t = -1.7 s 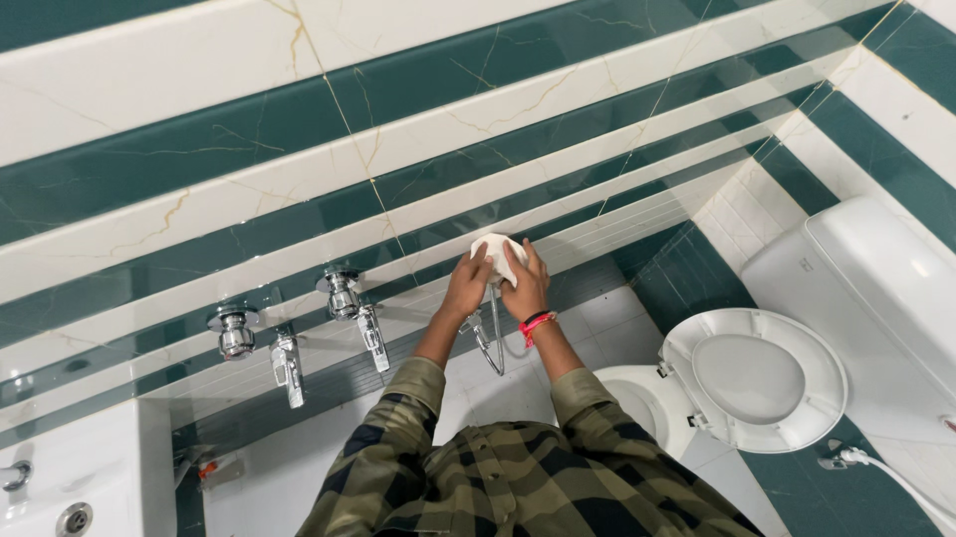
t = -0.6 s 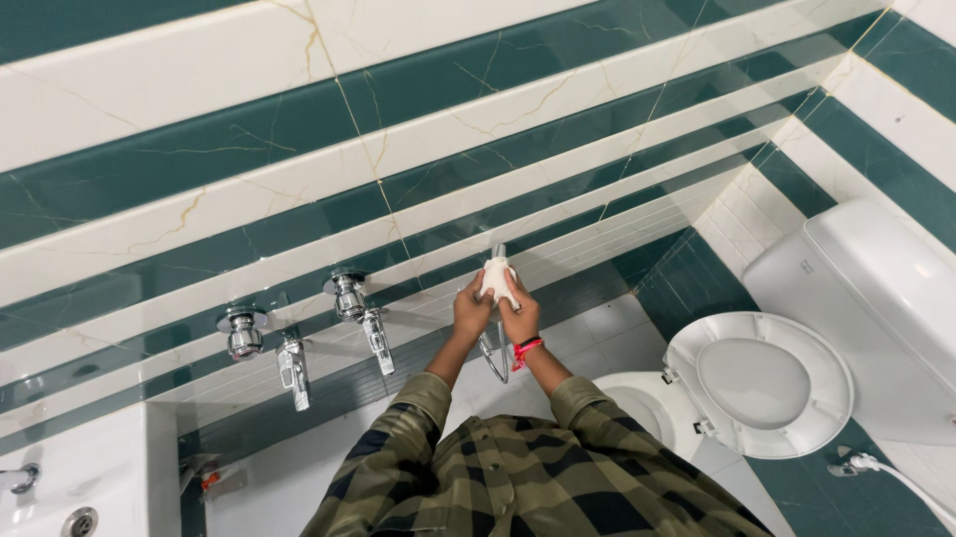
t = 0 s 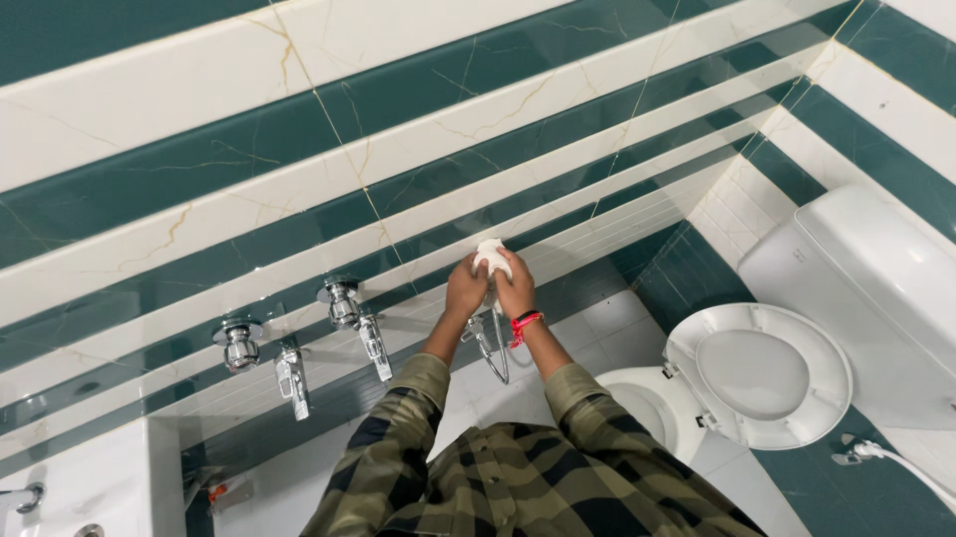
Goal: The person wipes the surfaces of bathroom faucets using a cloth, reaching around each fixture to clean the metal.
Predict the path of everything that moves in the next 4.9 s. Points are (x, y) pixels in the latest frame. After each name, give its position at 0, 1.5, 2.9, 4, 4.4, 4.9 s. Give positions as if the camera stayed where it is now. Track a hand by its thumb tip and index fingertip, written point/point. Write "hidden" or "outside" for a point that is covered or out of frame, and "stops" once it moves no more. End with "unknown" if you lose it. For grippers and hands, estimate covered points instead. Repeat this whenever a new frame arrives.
white cleaning cloth: (491, 258) (497, 265) (495, 281) (473, 301) (475, 296) (490, 317)
left hand: (485, 260)/(476, 252) (495, 286)/(501, 268) (499, 299)/(500, 290) (465, 311)/(468, 293) (464, 311)/(463, 291) (471, 337)/(478, 316)
right hand: (499, 268)/(500, 247) (498, 285)/(495, 265) (497, 286)/(491, 281) (485, 310)/(481, 291) (489, 308)/(486, 288) (499, 336)/(501, 314)

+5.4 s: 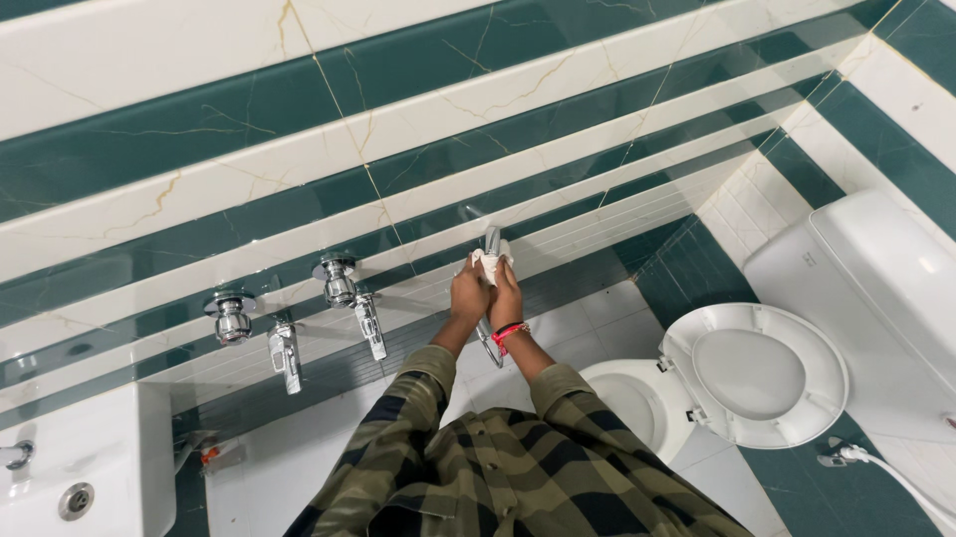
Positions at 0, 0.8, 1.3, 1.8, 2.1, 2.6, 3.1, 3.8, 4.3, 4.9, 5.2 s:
white cleaning cloth: (490, 265) (489, 264) (487, 284) (498, 268) (494, 271) (493, 266) (494, 263) (494, 259) (491, 265) (492, 263) (491, 257)
left hand: (487, 282)/(482, 259) (478, 290)/(479, 259) (491, 309)/(483, 279) (484, 304)/(481, 265) (486, 301)/(487, 269) (476, 303)/(473, 264) (480, 304)/(479, 265) (482, 296)/(472, 261) (482, 299)/(471, 266) (483, 300)/(471, 263) (479, 292)/(470, 259)
right hand: (497, 274)/(500, 254) (489, 295)/(497, 263) (492, 306)/(488, 277) (498, 298)/(504, 267) (489, 302)/(495, 268) (487, 298)/(490, 263) (491, 298)/(490, 261) (491, 297)/(490, 257) (490, 301)/(489, 263) (494, 297)/(491, 259) (494, 291)/(491, 254)

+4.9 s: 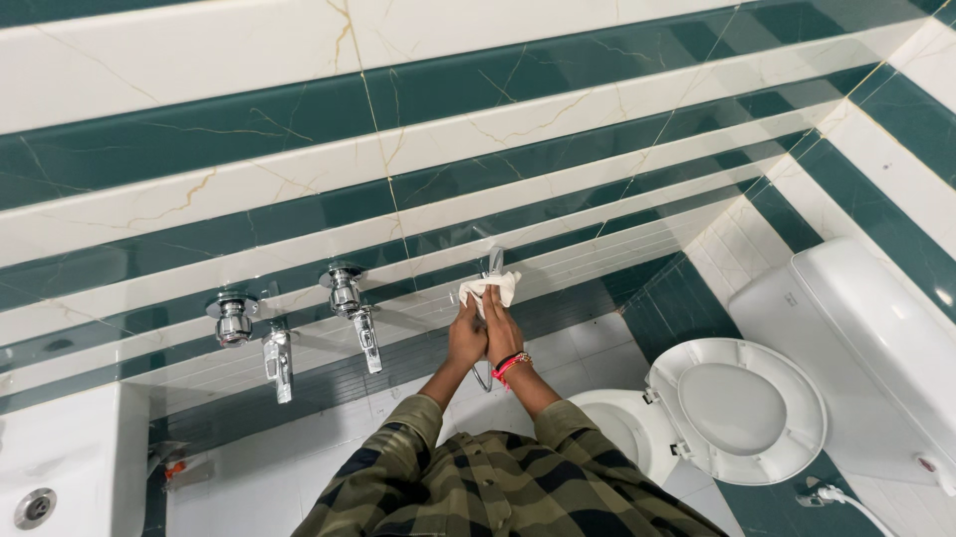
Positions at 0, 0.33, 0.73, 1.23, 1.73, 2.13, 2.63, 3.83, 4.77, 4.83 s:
white cleaning cloth: (490, 288) (489, 282) (484, 309) (492, 336) (496, 360) (488, 376) (480, 393) (496, 301) (490, 319) (489, 317)
left hand: (478, 323)/(469, 286) (475, 316)/(468, 283) (482, 339)/(470, 308) (488, 345)/(483, 323) (486, 365)/(487, 345) (483, 383)/(485, 361) (477, 389)/(480, 364) (498, 324)/(496, 296) (493, 354)/(487, 333) (492, 353)/(486, 332)
right hand: (489, 321)/(490, 283) (490, 316)/(489, 278) (497, 333)/(497, 296) (489, 360)/(490, 337) (491, 381)/(498, 361) (485, 404)/(495, 368) (480, 410)/(488, 380) (499, 316)/(511, 300) (500, 327)/(512, 312) (500, 322)/(507, 305)

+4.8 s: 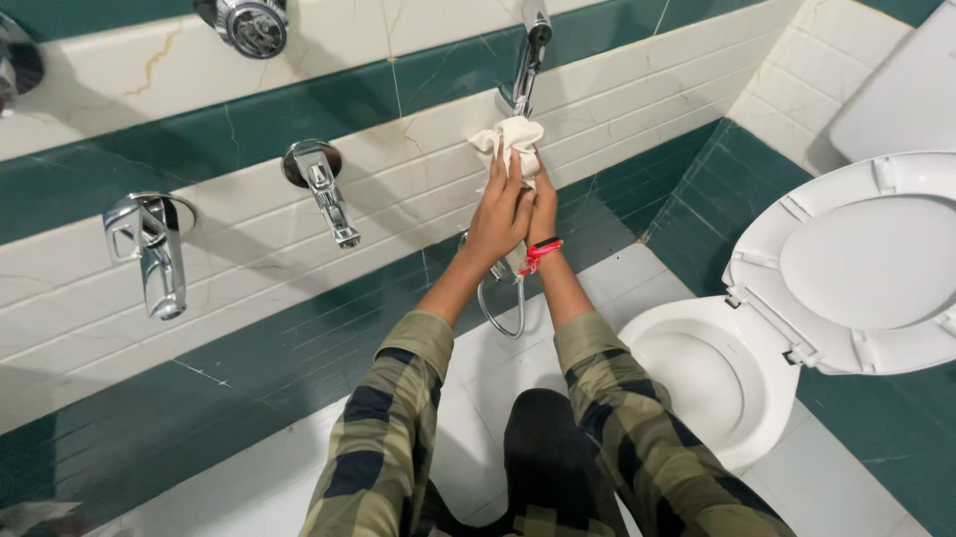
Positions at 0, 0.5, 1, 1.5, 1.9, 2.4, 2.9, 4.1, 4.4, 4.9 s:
white cleaning cloth: (511, 145) (518, 197) (510, 281) (510, 288) (533, 312) (463, 284) (475, 279) (484, 298) (494, 317) (492, 306)
left hand: (530, 191)/(515, 143) (524, 245)/(515, 199) (515, 322)/(506, 284) (513, 330)/(510, 294) (532, 355)/(529, 319) (472, 316)/(461, 283) (472, 313)/(472, 277) (478, 308)/(478, 286) (474, 308)/(477, 297) (471, 296)/(477, 285)
right hand: (528, 170)/(532, 141) (520, 224)/(522, 196) (513, 304)/(520, 276) (511, 318)/(514, 296) (532, 335)/(546, 317) (486, 308)/(476, 283) (491, 316)/(488, 291) (491, 324)/(491, 315) (492, 315)/(491, 309) (496, 316)/(496, 310)

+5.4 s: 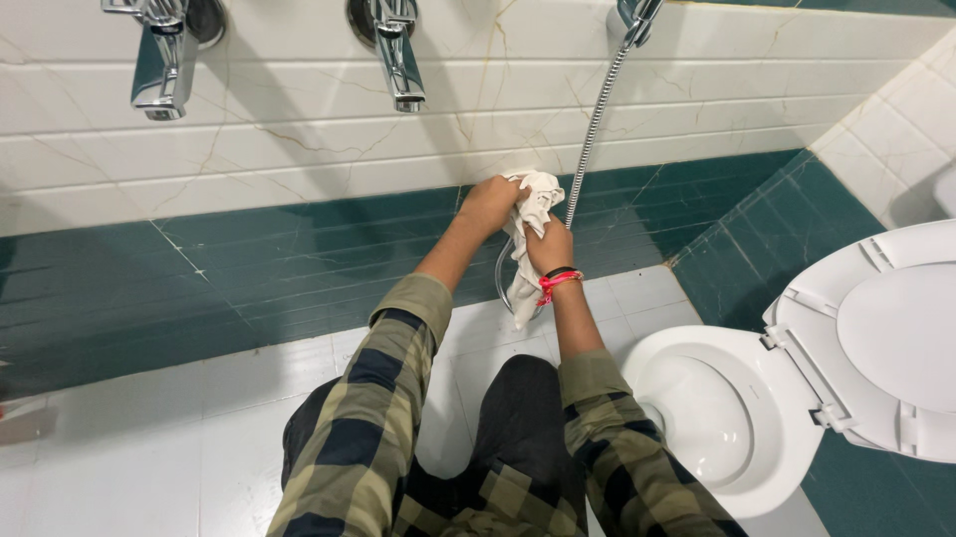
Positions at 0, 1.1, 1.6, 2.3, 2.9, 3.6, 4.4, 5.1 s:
white cleaning cloth: (533, 212) (527, 205) (525, 207) (531, 206) (523, 196) (502, 243) (389, 79) (374, 72)
left hand: (511, 200)/(526, 190) (517, 209)/(519, 200) (517, 206)/(524, 196) (516, 204)/(520, 196) (514, 202)/(519, 194) (475, 264)/(485, 243) (357, 123)/(364, 58) (347, 86)/(352, 45)
right hand: (525, 222)/(532, 217) (535, 230)/(528, 208) (533, 226)/(528, 216) (530, 233)/(531, 219) (527, 224)/(524, 213) (513, 249)/(507, 229) (449, 133)/(418, 75) (422, 73)/(391, 44)

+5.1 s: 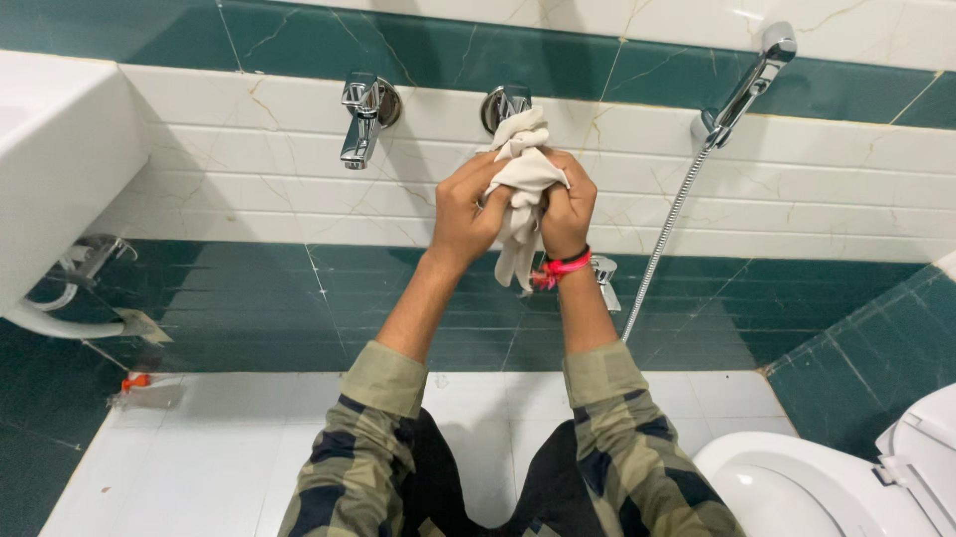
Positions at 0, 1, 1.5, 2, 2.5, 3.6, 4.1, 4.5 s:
white cleaning cloth: (521, 172) (521, 167) (523, 163) (527, 160) (529, 170) (505, 328) (469, 328) (485, 356)
left hand: (504, 180)/(514, 154) (505, 164)/(511, 158) (511, 164)/(508, 160) (510, 166)/(515, 146) (520, 173)/(524, 146) (484, 349)/(489, 336) (451, 336)/(459, 322) (468, 337)/(481, 334)
right hand: (553, 174)/(534, 153) (555, 153)/(539, 151) (559, 150)/(542, 152) (564, 147)/(547, 146) (559, 172)/(541, 147) (524, 312)/(516, 291) (516, 360)/(528, 304) (499, 377)/(507, 320)

